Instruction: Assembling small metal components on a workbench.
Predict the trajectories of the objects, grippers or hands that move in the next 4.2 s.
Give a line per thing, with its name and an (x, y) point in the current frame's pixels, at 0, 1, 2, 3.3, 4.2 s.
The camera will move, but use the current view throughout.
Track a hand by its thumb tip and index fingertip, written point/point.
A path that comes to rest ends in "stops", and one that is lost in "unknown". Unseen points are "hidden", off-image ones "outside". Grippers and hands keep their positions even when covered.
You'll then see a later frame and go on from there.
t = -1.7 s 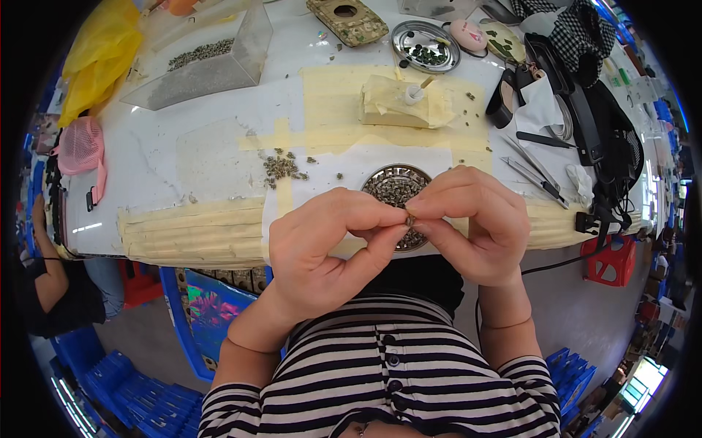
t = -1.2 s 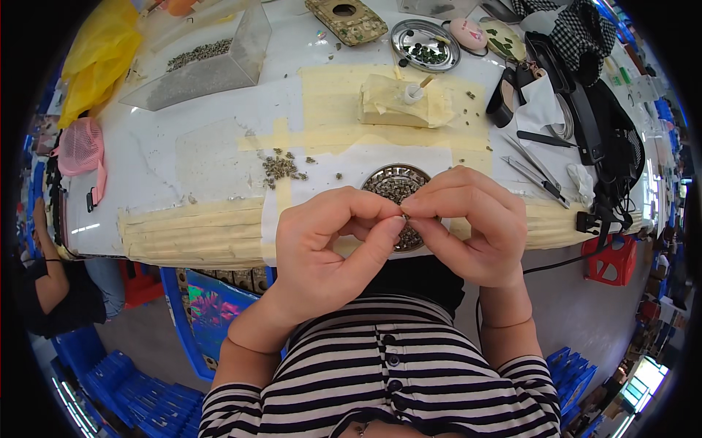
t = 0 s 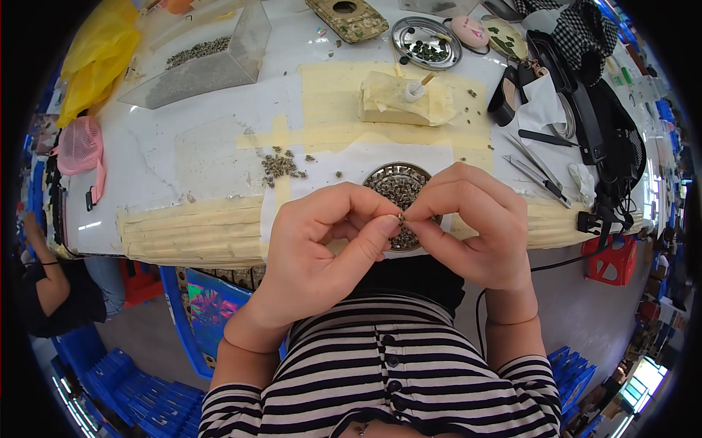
left hand: (386, 222)/(392, 218) (384, 211)/(393, 202) (384, 206)/(391, 202) (379, 208)/(388, 204) (386, 216)/(386, 216)

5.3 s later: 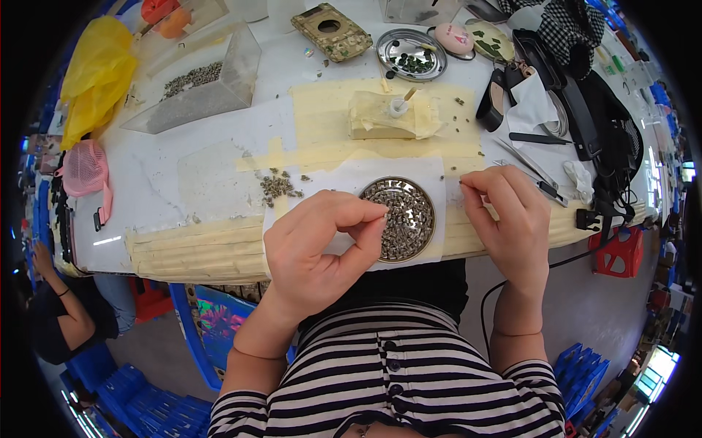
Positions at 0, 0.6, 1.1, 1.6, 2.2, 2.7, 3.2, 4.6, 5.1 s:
small metal component: (387, 211) (385, 214) (391, 217) (401, 227) (399, 228) (405, 233) (399, 230) (405, 234) (405, 235)
silver and black utility knife: (540, 184) (540, 184) (535, 187) (445, 225) stops
left hand: (374, 218)/(375, 207) (372, 222)/(375, 211) (373, 220)/(381, 211) (385, 226)/(391, 218) (388, 229)/(391, 218) (390, 231)/(397, 222) (385, 229)/(391, 220) (392, 233)/(398, 223) unknown
right hand: (468, 190)/(474, 183) (522, 179)/(524, 164) (529, 186)/(532, 173) (404, 245)/(455, 219) (389, 237)/(441, 214) (397, 247)/(443, 223) (393, 240)/(446, 216) (406, 250)/(450, 222) (398, 241)/(448, 219)

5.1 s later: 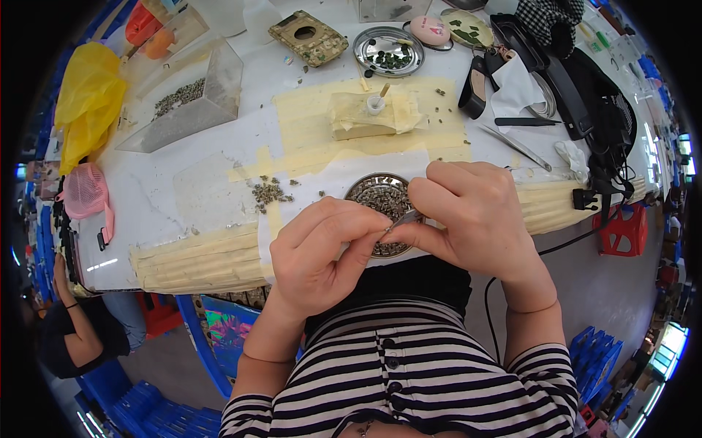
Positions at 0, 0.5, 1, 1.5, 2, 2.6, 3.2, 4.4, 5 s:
small metal component: (394, 230) (395, 232) (391, 225) (393, 223) (398, 227) (351, 224) (355, 228) (340, 196) (351, 213)
silver and black utility knife: (422, 217) (426, 223) (424, 212) (423, 210) (430, 225) (392, 215) (396, 219) (481, 211) (398, 213)
right hand: (388, 236)/(437, 210) (398, 246)/(437, 218) (395, 243)/(442, 205) (395, 231)/(441, 207) (403, 248)/(445, 222) (350, 246)/(400, 215) (352, 246)/(399, 222) (433, 202)/(442, 185) (392, 217)/(395, 209)

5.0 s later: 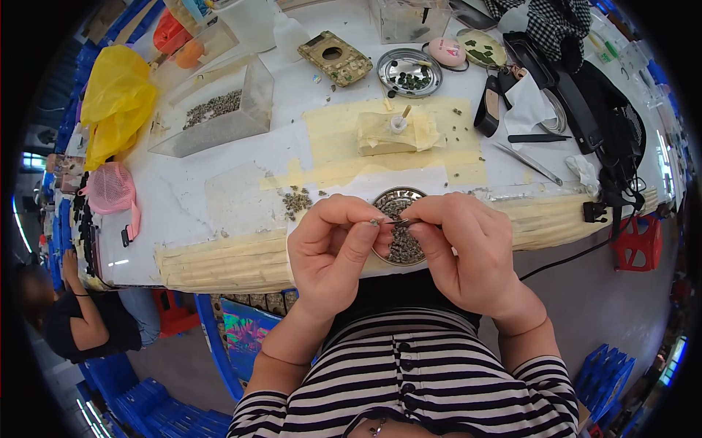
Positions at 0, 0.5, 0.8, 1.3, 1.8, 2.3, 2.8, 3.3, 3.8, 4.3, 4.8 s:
small metal component: (375, 221) (374, 223) (372, 218) (378, 213) (389, 209) (392, 210) (381, 211) (384, 209) (402, 216) (403, 217) (389, 199)
silver and black utility knife: (417, 222) (418, 216) (522, 172) (532, 182) stops
left hand: (367, 227)/(373, 216) (366, 229)/(372, 219) (361, 224)/(365, 216) (369, 216)/(371, 209) (383, 221)/(383, 209) (382, 218)/(383, 211) (372, 216)/(372, 211) (374, 215)/(376, 209) (387, 217)/(392, 217) (391, 221)/(396, 220) (377, 208)/(384, 204)
right hand: (411, 226)/(414, 218) (412, 219)/(417, 210) (513, 161)/(511, 151) (462, 214)/(469, 201) (401, 212)/(405, 198) (410, 211)/(412, 198) (477, 198)/(484, 187) (429, 202)/(417, 187) (417, 210)/(405, 200) (411, 213)/(396, 204) (402, 215)/(397, 197)

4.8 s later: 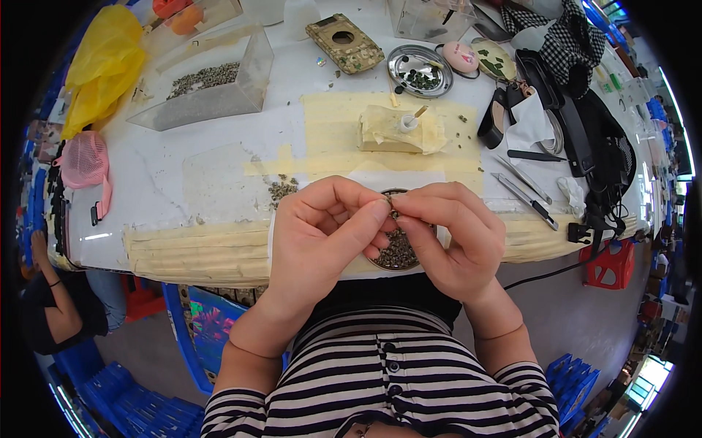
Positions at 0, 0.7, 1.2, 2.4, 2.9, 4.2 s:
small metal component: (389, 201) (393, 207) (396, 212) (360, 220) (364, 206) (335, 193)
left hand: (376, 210)/(382, 206) (382, 221)/(389, 207) (383, 224)/(391, 211) (352, 221)/(353, 217) (354, 211)/(354, 205) (327, 193)/(332, 191)
right hand: (399, 218)/(399, 200) (407, 213)/(404, 198) (404, 216)/(401, 203) (485, 195)/(492, 187) (448, 201)/(458, 196) (540, 232)/(547, 224)

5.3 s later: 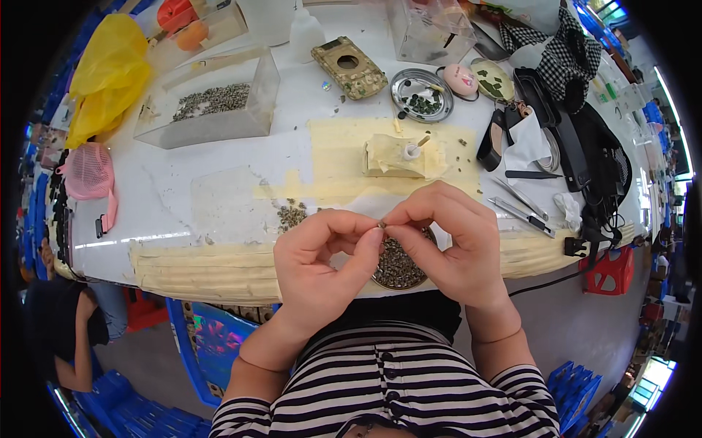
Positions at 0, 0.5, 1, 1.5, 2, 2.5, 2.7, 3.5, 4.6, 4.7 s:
small metal component: (382, 224) (382, 223) (387, 211) (378, 219) (361, 206) (357, 199) (356, 202) hidden (357, 202) (357, 201)
glue needle with tape-wrapped handle: (422, 141) (422, 141) (422, 141) (422, 141) (422, 141) (425, 141) (436, 189) (408, 213) (456, 143) (444, 138)
left hand: (372, 236)/(373, 227) (374, 233)/(377, 225) (375, 219)/(380, 207) (367, 227)/(369, 220) (354, 215)/(356, 208) (352, 211)/(351, 203) (350, 212)/(348, 205) unknown
right hand: (396, 231)/(396, 221) (397, 228)/(400, 220) (389, 241)/(395, 223) (378, 246)/(393, 230) (422, 194)/(435, 179) (431, 147)/(441, 142) (432, 188)/(443, 183) (400, 213)/(410, 202) (462, 139)/(467, 140) (445, 140)/(454, 138)

